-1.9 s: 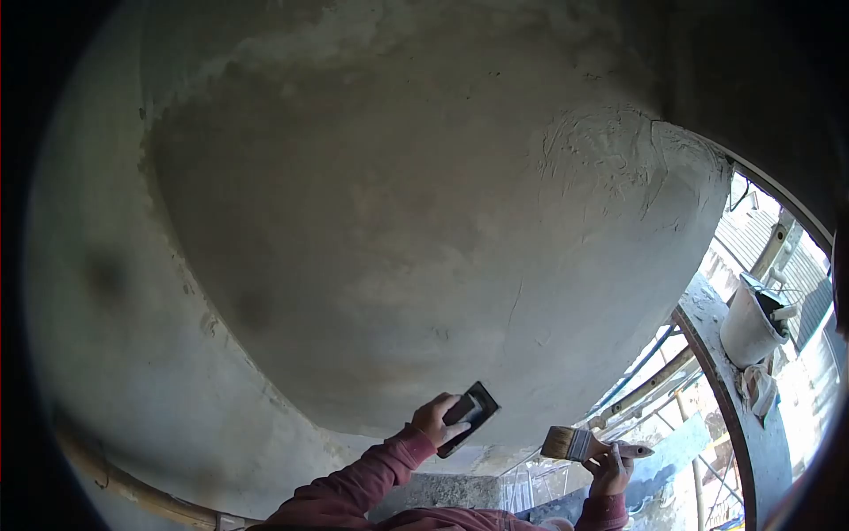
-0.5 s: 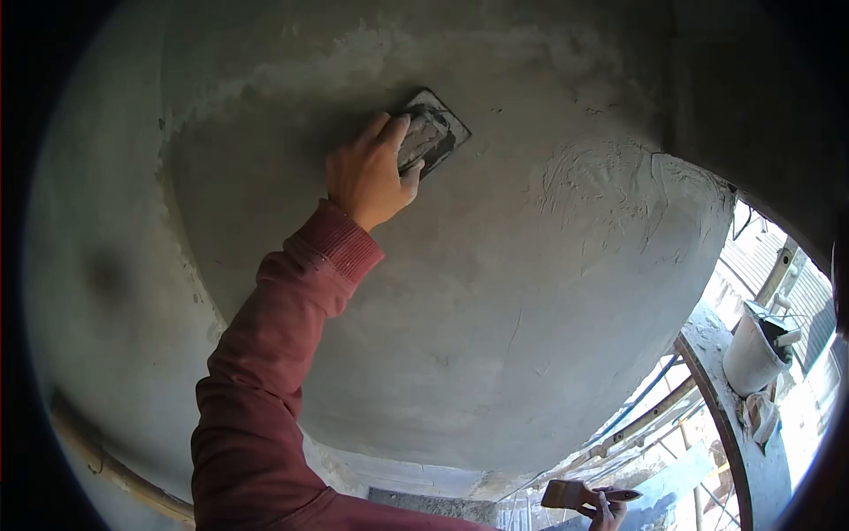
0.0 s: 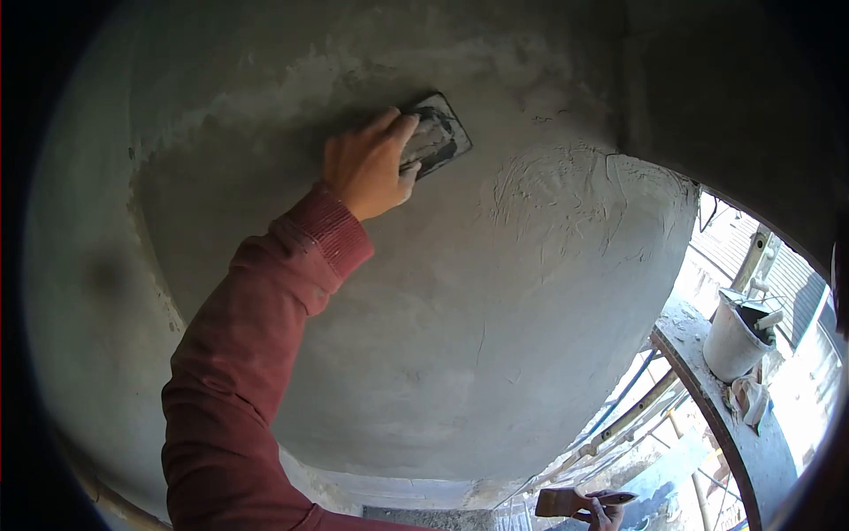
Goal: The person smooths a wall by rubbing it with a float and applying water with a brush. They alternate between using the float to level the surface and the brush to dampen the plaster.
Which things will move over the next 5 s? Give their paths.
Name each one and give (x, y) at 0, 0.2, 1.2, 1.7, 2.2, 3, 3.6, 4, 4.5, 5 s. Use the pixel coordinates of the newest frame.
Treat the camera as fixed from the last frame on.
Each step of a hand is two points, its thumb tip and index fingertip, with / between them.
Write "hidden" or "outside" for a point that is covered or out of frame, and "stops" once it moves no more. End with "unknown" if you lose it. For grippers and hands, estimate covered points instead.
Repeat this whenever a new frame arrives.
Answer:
rectangular plastering float: (422, 141) (433, 113) (304, 188) (344, 225) (433, 299) (475, 278) (457, 208) (446, 230) (394, 197) (393, 276)
wooden-handled paintbrush: (578, 503) (577, 505) (578, 507) (574, 508) (573, 496) (584, 507) (587, 509) (585, 507) (587, 519) (576, 517)
left hand: (415, 167)/(407, 122) (430, 125)/(413, 84) (314, 191)/(289, 165) (352, 249)/(331, 216) (430, 324)/(431, 291) (471, 300)/(468, 272) (448, 227)/(446, 187) (433, 252)/(436, 216) (391, 214)/(384, 177) (382, 301)/(389, 269)
right hand: (593, 498)/(590, 494) (593, 500)/(593, 495) (589, 505)/(586, 503) (583, 503)/(581, 500) (580, 495)/(581, 489) (596, 507)/(600, 499) (589, 508)/(592, 503) (591, 508)/(590, 510) (591, 519)/(593, 512) (582, 518)/(581, 513)

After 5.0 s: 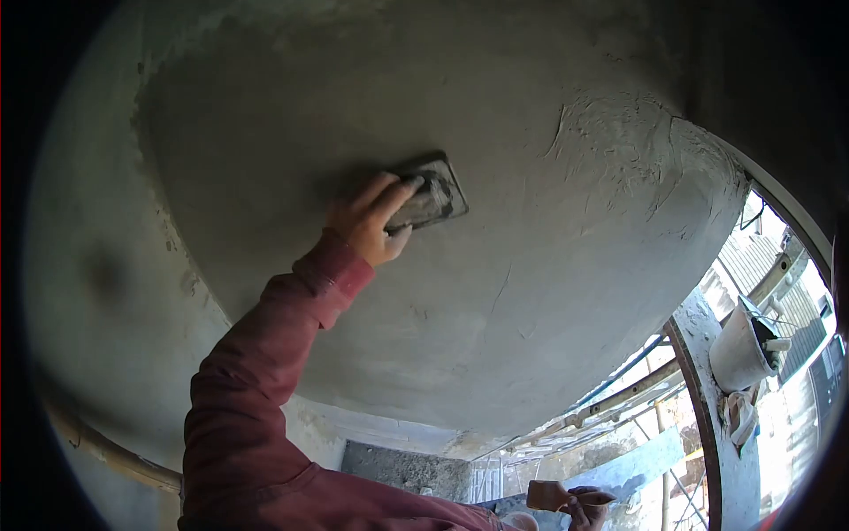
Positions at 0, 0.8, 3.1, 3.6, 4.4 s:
rectangular plastering float: (419, 196) (373, 158) hidden (429, 441) (349, 401)
wooden-handled paintbrush: (564, 498) (553, 490) hidden (510, 464) (531, 478)
left hand: (402, 224)/(416, 187) (375, 190)/(354, 157) unknown

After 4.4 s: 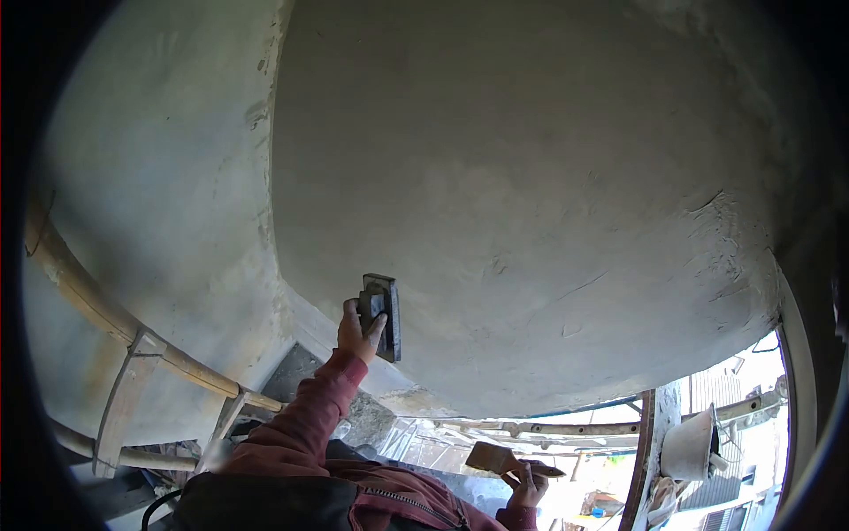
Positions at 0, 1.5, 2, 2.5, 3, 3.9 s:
rectangular plastering float: (381, 316) (477, 180) (457, 133) (499, 206) (423, 408) (424, 414)
wooden-handled paintbrush: (509, 463) (529, 448) (532, 459) (539, 441) (447, 365) (345, 350)
left hand: (382, 317)/(363, 304) (469, 199)/(444, 182) (463, 150)/(432, 139) (490, 230)/(472, 205) (413, 401)/(432, 384) (359, 372)/(366, 338)
right hand: (528, 464)/(529, 462) (553, 450)/(548, 443) (567, 454)/(562, 452) (561, 442)/(552, 444) (444, 369)/(450, 365) (443, 418)/(450, 405)

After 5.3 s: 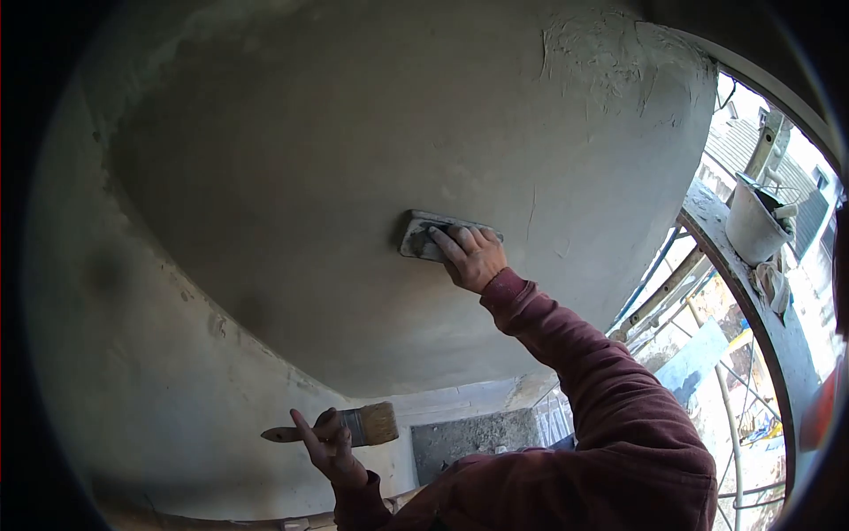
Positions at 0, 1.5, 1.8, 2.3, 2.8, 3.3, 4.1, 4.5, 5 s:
rectangular plastering float: (444, 238) (477, 170) (432, 153) (431, 238) (494, 212) (455, 373) (490, 249) (486, 232) (501, 156)
wooden-handled paintbrush: (338, 429) (344, 399) (340, 408) (324, 421) (309, 437) (395, 391) (367, 424) (377, 410) (359, 422)
left hand: (340, 434)/(292, 416) (334, 406)/(316, 396) (329, 416)/(315, 414) (316, 429)/(302, 423) (300, 441)/(289, 437) (403, 391)/(384, 389) (369, 427)/(349, 424) (377, 411)/(356, 408) (362, 422)/(343, 421)
right hand: (443, 247)/(434, 220) (480, 179)/(476, 142) (455, 173)/(455, 129) (433, 241)/(414, 216) (492, 229)/(497, 200) (466, 352)/(456, 348) (485, 260)/(499, 235) (487, 249)/(490, 218) (481, 185)/(512, 160)

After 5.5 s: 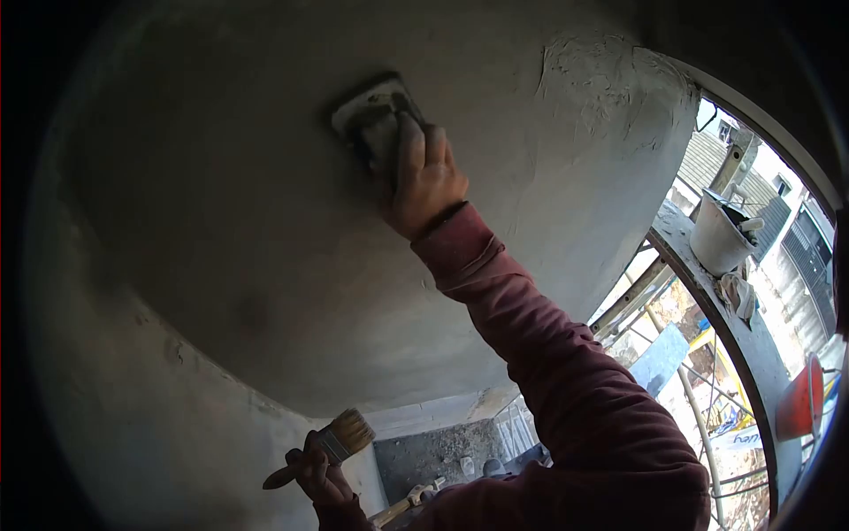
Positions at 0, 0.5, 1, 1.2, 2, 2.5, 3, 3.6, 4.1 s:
rectangular plastering float: (382, 130) (448, 197) (504, 70) (447, 104) (426, 161) (381, 354) (310, 310) (236, 285) (346, 315)
wooden-handled paintbrush: (325, 449) (313, 450) (311, 459) (317, 453) (310, 461) (287, 449) (353, 484) (318, 497) (311, 491)
left hand: (321, 457)/(303, 456) (309, 456)/(293, 456) (312, 463)/(297, 463) (312, 460)/(299, 463) (305, 469)/(291, 468) (296, 454)/(281, 455) (371, 484)/(360, 490) (327, 499)/(318, 506) (319, 497)/(310, 503)
right hand: (412, 174)/(436, 136) (448, 204)/(470, 164) (488, 88)/(523, 54) (448, 110)/(484, 71) (436, 174)/(455, 128) (381, 352)/(372, 327) (316, 324)/(304, 295) (271, 293)/(241, 283) (357, 312)/(330, 301)

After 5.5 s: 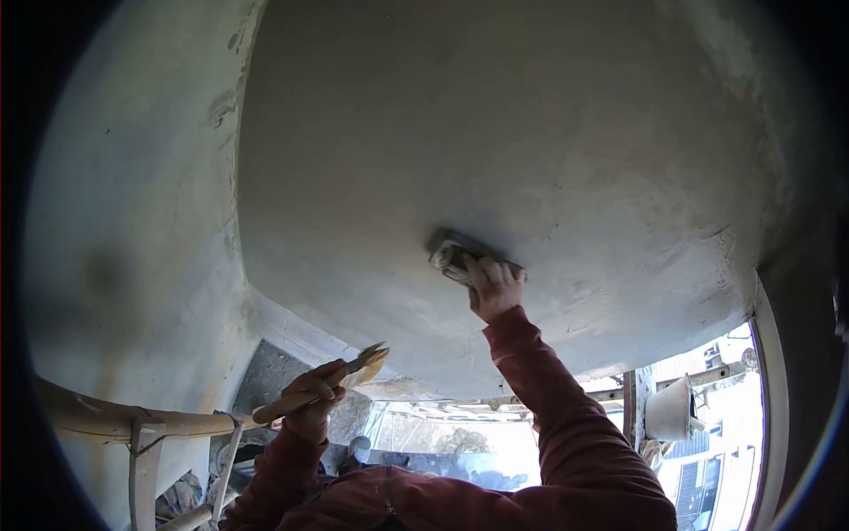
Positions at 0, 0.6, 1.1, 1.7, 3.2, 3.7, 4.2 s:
rectangular plastering float: (471, 263) (548, 137) (445, 191) (478, 222) (469, 240) (550, 274) (456, 354)
wooden-handled paintbrush: (329, 381) (283, 364) (286, 364) (281, 359) (297, 364) (291, 373) (419, 376)
left hand: (341, 393)/(327, 396) (290, 375)/(275, 376) (286, 377)/(270, 376) (281, 371)/(265, 371) (293, 381)/(273, 377) (287, 387)/(269, 390) (416, 389)/(403, 392)
right hand: (475, 278)/(475, 252) (521, 171)/(553, 141) (471, 213)/(469, 179) (496, 243)/(485, 213) (476, 249)/(462, 223) (545, 288)/(539, 265) (470, 349)/(460, 329)

